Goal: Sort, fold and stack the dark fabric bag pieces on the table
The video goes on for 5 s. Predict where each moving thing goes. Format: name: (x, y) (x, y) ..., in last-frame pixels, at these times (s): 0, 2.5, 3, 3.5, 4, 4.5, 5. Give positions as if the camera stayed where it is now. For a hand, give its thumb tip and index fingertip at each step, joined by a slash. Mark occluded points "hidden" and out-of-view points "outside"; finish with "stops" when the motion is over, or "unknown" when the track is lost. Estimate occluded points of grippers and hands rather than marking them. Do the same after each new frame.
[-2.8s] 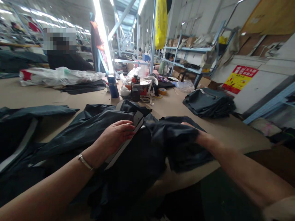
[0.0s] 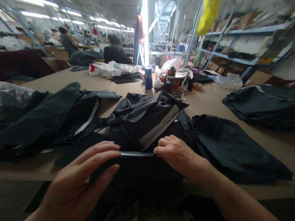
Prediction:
dark fabric bag piece: (138, 181) (202, 179) (221, 181) (202, 158) (262, 154) stops
dark fabric bag piece: (147, 123) (147, 123) (147, 123) (147, 123) (145, 117) (154, 118) (156, 156)
left hand: (120, 169)/(127, 153) (157, 135)/(160, 141) (177, 123)/(172, 125) (172, 124)/(170, 123) (157, 136)/(163, 127) (156, 142)/(161, 137) (165, 146)/(166, 145)
right hand: (159, 154)/(159, 156) (207, 181)/(228, 185) (187, 138)/(188, 139) (223, 126)/(214, 124) (212, 134)/(209, 126) (166, 124)/(167, 125) (158, 159)/(162, 156)

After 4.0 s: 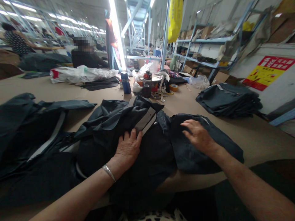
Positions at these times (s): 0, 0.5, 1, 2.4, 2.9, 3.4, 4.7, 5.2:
dark fabric bag piece: (120, 126) (126, 126) (129, 166) (171, 171) (131, 167) (209, 141) stops
dark fabric bag piece: hidden hidden hidden hidden hidden (122, 130) (142, 155) (147, 165)
left hand: (136, 143)/(141, 132) (130, 151)/(135, 144) (140, 154)/(142, 151) (132, 128)/(130, 134) unknown
right hand: (185, 132)/(182, 126) (142, 130)/(144, 131) (134, 168)/(139, 163) (170, 143)/(165, 150) (161, 134)/(157, 136) (222, 130)/(223, 127) (151, 137)/(154, 139) (155, 163)/(160, 160)

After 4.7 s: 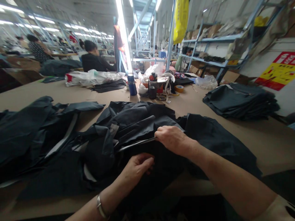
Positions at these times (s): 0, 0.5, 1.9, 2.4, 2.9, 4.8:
dark fabric bag piece: (147, 157) (153, 168) (170, 193) (141, 184) (180, 156) (220, 143)
left hand: (153, 158)/(155, 159) (162, 152)/(164, 149) (139, 134)/(138, 140) unknown
right hand: (157, 139)/(160, 141) (161, 165)/(166, 162) (175, 159)/(165, 166) (169, 135)/(164, 139) (190, 132)/(183, 124) unknown

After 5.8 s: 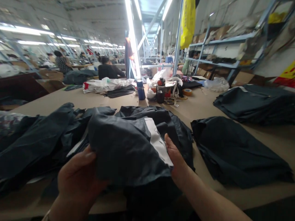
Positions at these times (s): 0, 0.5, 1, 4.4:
dark fabric bag piece: (129, 150) (148, 154) (160, 164) (233, 160)
dark fabric bag piece: hidden hidden (139, 125) (145, 135)
right hand: (162, 134)/(149, 140) (163, 139)/(159, 143) (179, 144)/(177, 145) (212, 137)/(209, 131)

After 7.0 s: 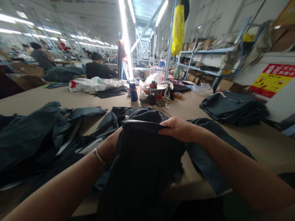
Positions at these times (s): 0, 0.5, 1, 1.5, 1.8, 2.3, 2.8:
dark fabric bag piece: (143, 169) (185, 158) (204, 154) stops
dark fabric bag piece: hidden (99, 161) (97, 164) (75, 205) (114, 191) (115, 192) (97, 181)

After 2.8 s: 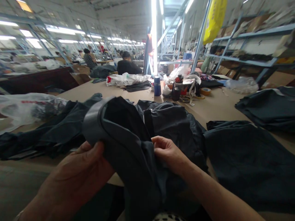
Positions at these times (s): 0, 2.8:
dark fabric bag piece: (134, 160) (214, 170)
left hand: (108, 140)/(115, 128) (152, 122)/(150, 120)
right hand: (150, 154)/(147, 145) (208, 127)/(213, 139)

